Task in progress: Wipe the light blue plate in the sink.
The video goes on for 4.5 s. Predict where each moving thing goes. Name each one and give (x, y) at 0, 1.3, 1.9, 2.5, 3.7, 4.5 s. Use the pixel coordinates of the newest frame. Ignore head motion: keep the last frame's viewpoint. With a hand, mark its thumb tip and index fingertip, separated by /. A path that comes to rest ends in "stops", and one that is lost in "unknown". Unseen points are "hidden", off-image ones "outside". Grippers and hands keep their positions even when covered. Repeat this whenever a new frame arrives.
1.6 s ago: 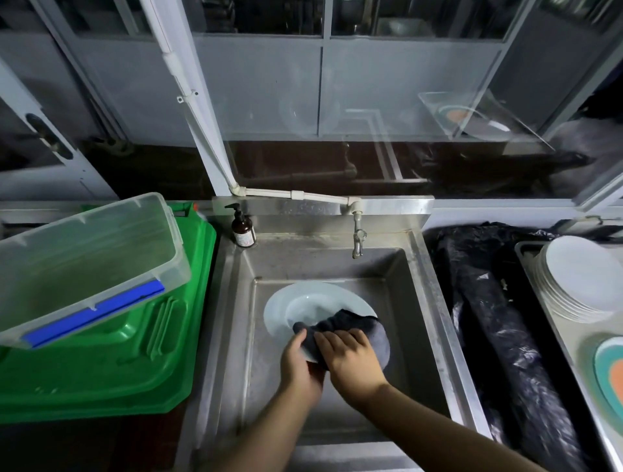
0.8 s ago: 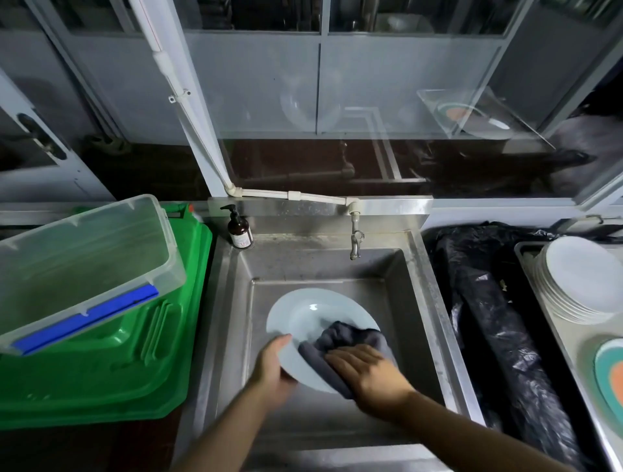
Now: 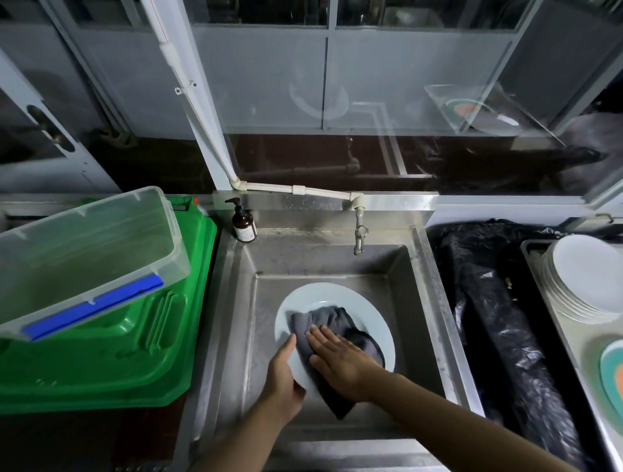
light blue plate: (334, 337) (320, 337) (314, 335) (335, 351) (336, 368) (314, 326)
dark gray rag: (336, 352) (344, 360) (354, 332) (345, 300) (325, 326) (345, 335)
left hand: (294, 336)/(316, 334) (283, 328)/(303, 333) (283, 326)/(292, 336) (316, 318)/(312, 350) (282, 317)/(308, 337) (264, 318)/(295, 321)
right hand: (314, 356)/(308, 327) (319, 385)/(322, 347) (351, 344)/(336, 337) (348, 313)/(344, 298) (300, 322)/(302, 300) (325, 344)/(332, 316)

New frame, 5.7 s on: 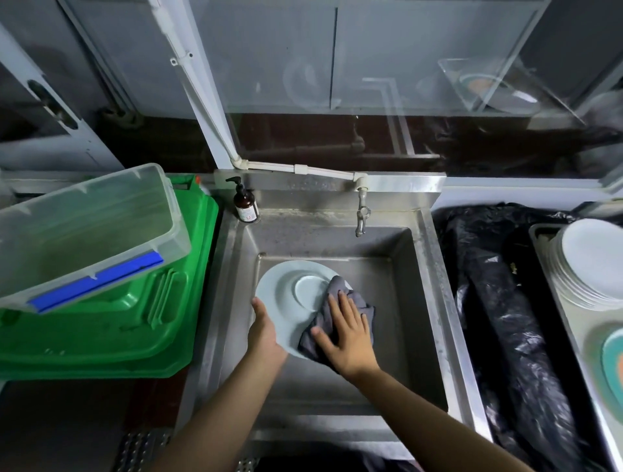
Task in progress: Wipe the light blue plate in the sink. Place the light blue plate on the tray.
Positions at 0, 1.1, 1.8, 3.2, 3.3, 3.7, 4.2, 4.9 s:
light blue plate: (304, 308) (300, 319) (358, 322) outside outside outside outside outside
dark gray rag: (337, 323) (334, 357) (376, 381) outside outside outside outside outside
left hand: (255, 294)/(281, 306) (291, 348)/(300, 341) (331, 338)/(332, 317) outside outside outside outside/(612, 357) (618, 373)/(588, 356)
right hand: (317, 328)/(332, 294) (330, 322)/(333, 328) (381, 340)/(387, 348) outside outside outside outside outside

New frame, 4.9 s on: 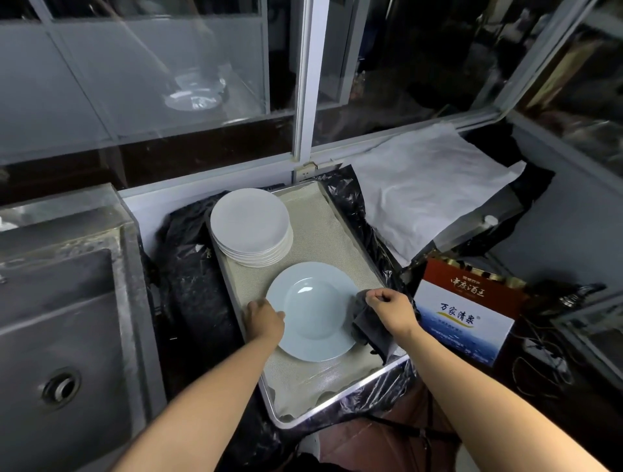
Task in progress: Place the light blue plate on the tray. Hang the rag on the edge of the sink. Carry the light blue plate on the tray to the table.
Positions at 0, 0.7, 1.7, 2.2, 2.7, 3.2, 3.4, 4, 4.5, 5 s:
dark gray rag: (374, 326) (246, 333) (23, 402) (12, 403) (56, 415) (82, 409) (96, 410) (133, 433) outside hidden
left hand: (280, 313)/(265, 308) (236, 317)/(236, 296) (22, 373)/(31, 369) outside (63, 382)/(78, 375) (86, 414)/(97, 356) (99, 401)/(105, 380) outside (163, 394)/(171, 359) (264, 294)/(260, 275)
right hand: (369, 299)/(366, 303) (248, 321)/(239, 306) (70, 399)/(91, 361) (92, 365)/(98, 364) (69, 396)/(84, 394) (123, 383)/(121, 386) (123, 388)/(115, 390) outside/(156, 458) (227, 374)/(224, 343) (336, 301)/(354, 291)

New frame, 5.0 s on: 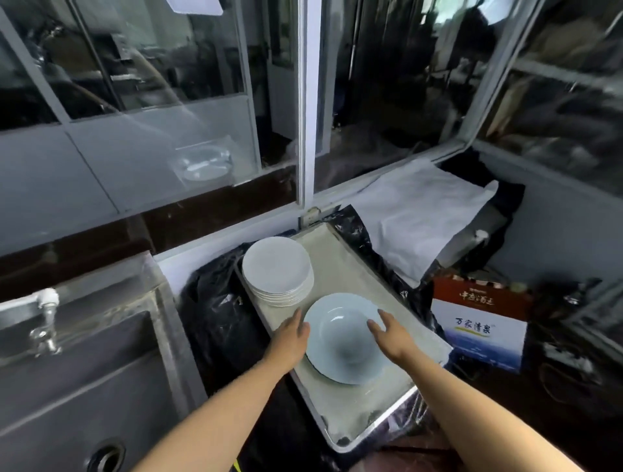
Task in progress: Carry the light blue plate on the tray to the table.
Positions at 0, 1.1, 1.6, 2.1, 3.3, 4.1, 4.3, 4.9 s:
light blue plate: (347, 338) (351, 334) (348, 323) (282, 392) hidden hidden hidden hidden
left hand: (306, 323)/(298, 308) (313, 317)/(322, 327) (311, 312)/(320, 322) (235, 404)/(240, 417) unknown
right hand: (369, 320)/(381, 310) (384, 314)/(380, 327) (378, 298)/(375, 308) (313, 333)/(316, 345) unknown

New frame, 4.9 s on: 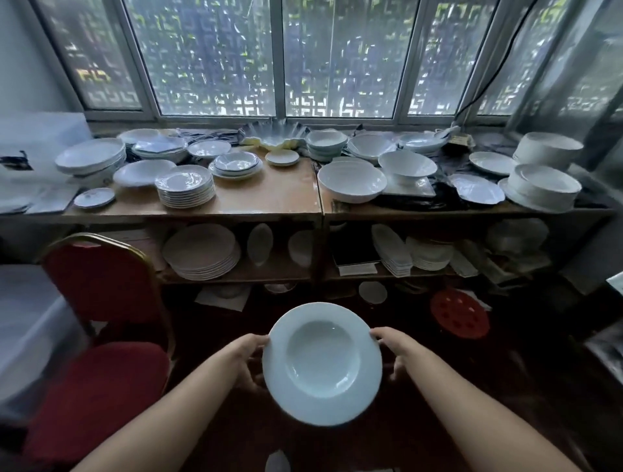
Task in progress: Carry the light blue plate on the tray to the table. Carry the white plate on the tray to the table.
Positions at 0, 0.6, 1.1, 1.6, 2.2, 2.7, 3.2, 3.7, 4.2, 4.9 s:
light blue plate: (322, 363) (283, 250) (282, 199) (280, 184) (284, 183) (288, 186) (288, 183) (287, 184) (287, 184) hidden
left hand: (277, 342)/(275, 355) (253, 237)/(254, 246) (258, 193)/(257, 200) (261, 177)/(260, 183) (269, 176)/(268, 180) (273, 177)/(272, 181) (271, 173)/(270, 176) (286, 179)/(287, 181) (369, 232)/(371, 240) (510, 424)/(507, 424)
right hand: (365, 336)/(367, 350) (312, 234)/(316, 245) (303, 186)/(305, 193) (300, 175)/(300, 180) (301, 176)/(304, 183) (310, 181)/(313, 191) (313, 184)/(314, 194) (328, 190)/(324, 199) (404, 251)/(397, 256) outside

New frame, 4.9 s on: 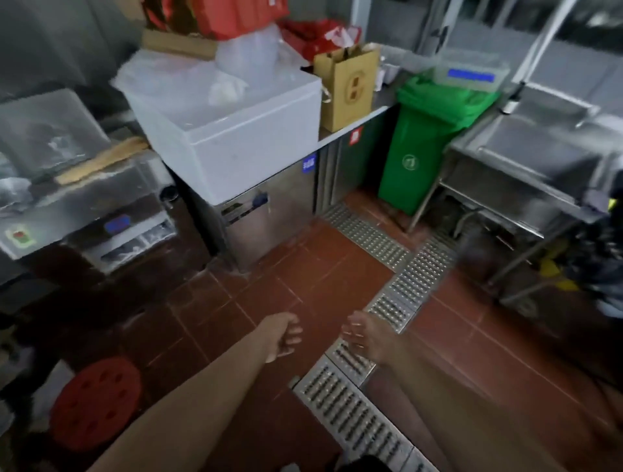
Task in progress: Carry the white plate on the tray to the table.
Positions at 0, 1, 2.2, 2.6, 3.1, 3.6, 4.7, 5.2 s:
left hand: (297, 325)/(300, 327) (474, 194)/(476, 199) outside outside outside outside outside outside
right hand: (350, 317)/(345, 324) (519, 212)/(511, 214) outside outside outside outside outside outside

